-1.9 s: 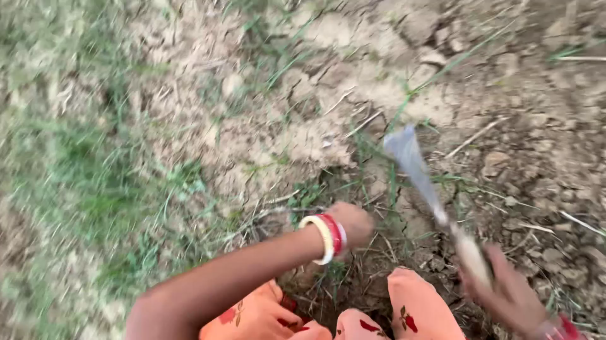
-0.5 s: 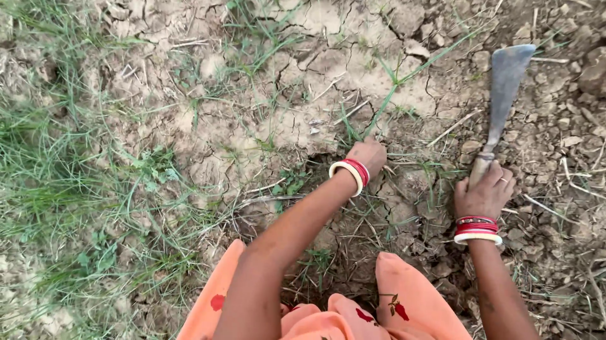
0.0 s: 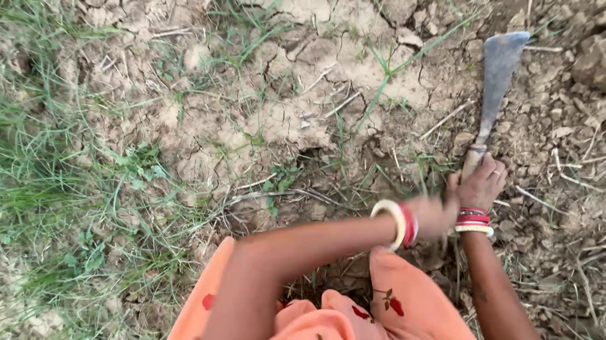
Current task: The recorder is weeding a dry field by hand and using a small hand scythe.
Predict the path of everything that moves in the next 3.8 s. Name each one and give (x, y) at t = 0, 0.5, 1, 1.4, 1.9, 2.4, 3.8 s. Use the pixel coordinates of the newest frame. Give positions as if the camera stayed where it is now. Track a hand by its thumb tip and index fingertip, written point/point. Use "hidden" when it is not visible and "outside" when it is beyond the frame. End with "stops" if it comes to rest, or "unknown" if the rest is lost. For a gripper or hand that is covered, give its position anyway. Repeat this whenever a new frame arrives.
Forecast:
hand weeding blade with wooden handle: (486, 127) (484, 130) (483, 130) (482, 128) (446, 199) (414, 171) (480, 153)
bunch of grass weeds: (440, 227) (427, 167) (426, 170) (391, 235) (358, 171) (378, 225) (305, 156)
left hand: (448, 220)/(451, 187) (423, 157)/(420, 153) (422, 166)/(419, 163) (380, 231)/(381, 220) (350, 163)/(347, 164) (366, 219)/(365, 215) (302, 158)/(282, 163)
right hand: (459, 174)/(488, 159) (460, 172)/(486, 160) (460, 171)/(486, 159) (459, 172)/(490, 157) (472, 258)/(476, 221) (420, 219)/(433, 190) (456, 193)/(484, 185)

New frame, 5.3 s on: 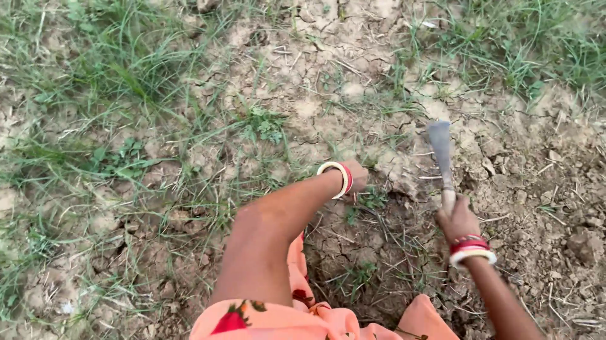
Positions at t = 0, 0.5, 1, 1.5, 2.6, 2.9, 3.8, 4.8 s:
hand weeding blade with wooden handle: (447, 178) (432, 185) (430, 186) (433, 186) (281, 197) (314, 198) (385, 167) (386, 168)
bunch of grass weeds: (364, 184) (371, 160) (365, 160) (376, 298) (201, 146) (241, 149) (274, 162) (310, 189)
left hand: (353, 185)/(353, 183) (370, 175)/(367, 172) (362, 175)/(361, 173) (336, 244)/(336, 241) (206, 156)/(205, 153) (238, 147)/(237, 147) (274, 166)/(273, 167) (310, 188)/(311, 180)
right hand: (442, 213)/(455, 203) (419, 220)/(439, 216) (417, 218)/(437, 215) (419, 217)/(442, 211) (303, 230)/(303, 206) (342, 230)/(342, 204) (382, 201)/(397, 183) (385, 202)/(399, 185)

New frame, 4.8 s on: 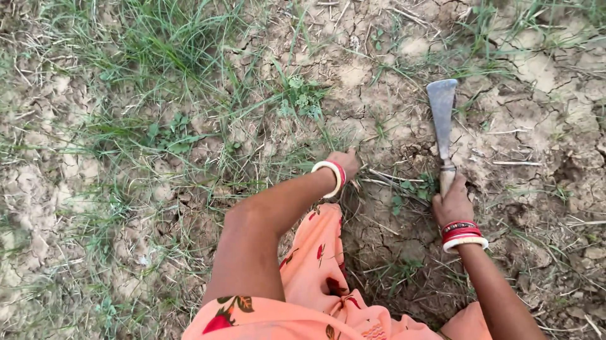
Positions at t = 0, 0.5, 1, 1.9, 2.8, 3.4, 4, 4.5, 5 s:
bunch of grass weeds: (352, 170) (352, 171) (356, 162) (339, 156) (314, 160) (348, 237) (299, 199) (288, 193) (288, 175)
left hand: (352, 169)/(354, 159) (346, 169)/(344, 166) (357, 146)/(352, 147) (329, 151)/(330, 150) (304, 160)/(302, 160) (332, 227)/(335, 225) (287, 196)/(285, 194) (280, 196)/(278, 196) (270, 174)/(267, 172)

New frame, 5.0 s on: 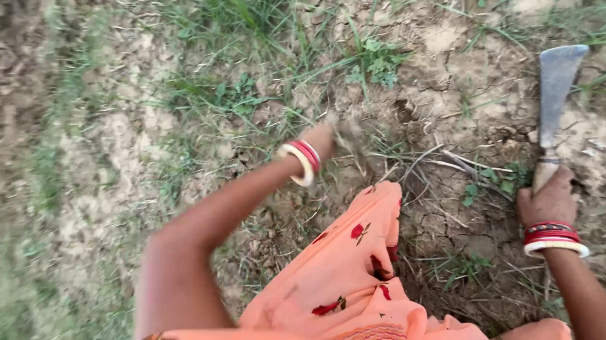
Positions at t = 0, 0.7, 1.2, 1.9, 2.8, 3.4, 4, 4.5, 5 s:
hand weeding blade with wooden handle: (547, 140) (546, 144) (548, 144) (545, 143) (545, 143) (557, 174) (568, 178) (574, 155) (549, 147)
bunch of grass weeds: (348, 144) (331, 197) (321, 179) (326, 221) (335, 152) (357, 190) (292, 145) (285, 153) (336, 215)
left hand: (331, 140)/(327, 138) (328, 190)/(332, 182) (319, 179)/(318, 177) (317, 233)/(326, 224) (321, 153)/(321, 154) (349, 194)/(354, 192) (280, 140)/(280, 140) (274, 148)/(280, 144) (325, 214)/(333, 202)
right hand: (526, 188)/(559, 177) (528, 192)/(562, 179) (532, 193)/(562, 182) (527, 195)/(557, 187) (528, 192)/(562, 178) (544, 197)/(556, 201) (557, 202)/(568, 190) (554, 202)/(574, 200) (529, 196)/(559, 185)

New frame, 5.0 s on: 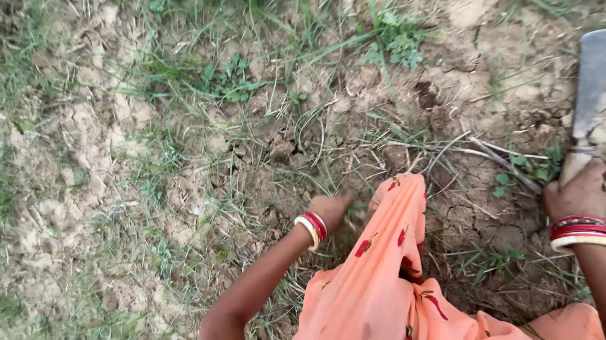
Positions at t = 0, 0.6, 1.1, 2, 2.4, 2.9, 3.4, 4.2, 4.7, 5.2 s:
hand weeding blade with wooden handle: (581, 133) (579, 135) (580, 131) (540, 71) (517, 68) (501, 139) (445, 97) (512, 5) stops
bunch of grass weeds: (352, 213) (332, 165) (331, 166) (303, 172) (350, 142) (364, 154) (361, 160) (324, 180) (304, 150) (377, 92)
leafy weed clump with lobed leaves: (398, 39) (398, 39) (398, 39) (398, 39) (398, 39) (398, 39) (392, 37) (404, 32) (451, 72) hidden
left hand: (340, 213)/(348, 200) (317, 161)/(317, 159) (321, 170)/(320, 168) (297, 177)/(294, 160) (336, 144)/(342, 132) (345, 157)/(352, 149) (351, 166)/(350, 155) (323, 190)/(320, 172) (303, 155)/(303, 138) (365, 95)/(373, 80)
right hand: (558, 185)/(591, 173) (555, 186)/(592, 174) (555, 184)/(591, 173) (541, 128)/(575, 104) (513, 110)/(547, 88) (562, 174)/(566, 134) (467, 123)/(472, 85) (402, 39)/(387, 0) (478, 70)/(473, 47) outside

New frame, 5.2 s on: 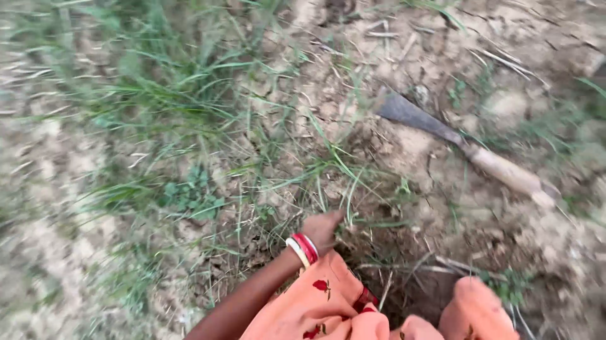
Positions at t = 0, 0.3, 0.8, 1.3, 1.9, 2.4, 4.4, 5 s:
hand weeding blade with wooden handle: (461, 142) (461, 142) (461, 142) (461, 142) (461, 142) (461, 142) hidden (314, 235)
bunch of grass weeds: (347, 227) (340, 234) (358, 223) (356, 161) (355, 159) (391, 285) (296, 278) (263, 252)
left hand: (335, 230)/(341, 214) (327, 243)/(333, 224) (337, 213)/(343, 203) (338, 153)/(335, 148) (333, 160)/(332, 162) (354, 273)/(363, 267) (283, 292)/(283, 287) (251, 253)/(253, 249)
right hand: (574, 251)/(569, 241) (444, 217)/(418, 205) (572, 269)/(548, 241) (540, 324)/(536, 298) (517, 305)/(528, 289) (498, 264)/(498, 248) unknown

